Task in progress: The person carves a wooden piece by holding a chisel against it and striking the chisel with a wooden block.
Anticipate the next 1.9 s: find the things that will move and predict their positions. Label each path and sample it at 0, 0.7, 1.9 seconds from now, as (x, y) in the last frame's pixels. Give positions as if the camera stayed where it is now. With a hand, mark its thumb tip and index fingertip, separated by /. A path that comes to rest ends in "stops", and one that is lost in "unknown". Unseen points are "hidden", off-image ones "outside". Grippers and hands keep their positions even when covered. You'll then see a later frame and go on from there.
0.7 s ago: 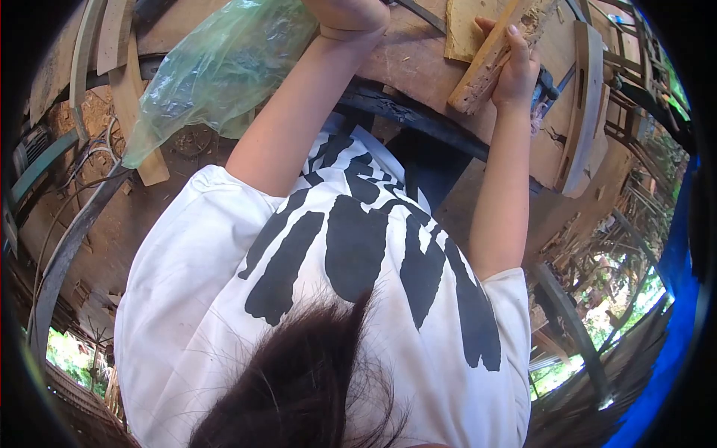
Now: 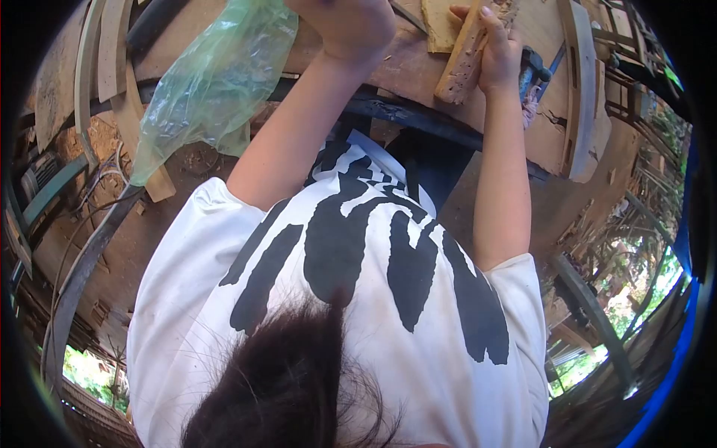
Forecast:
carved wooden piece: (476, 39) (489, 76) (482, 82)
right hand: (488, 9)/(467, 11) (496, 63)/(490, 53) (464, 80)/(478, 72)

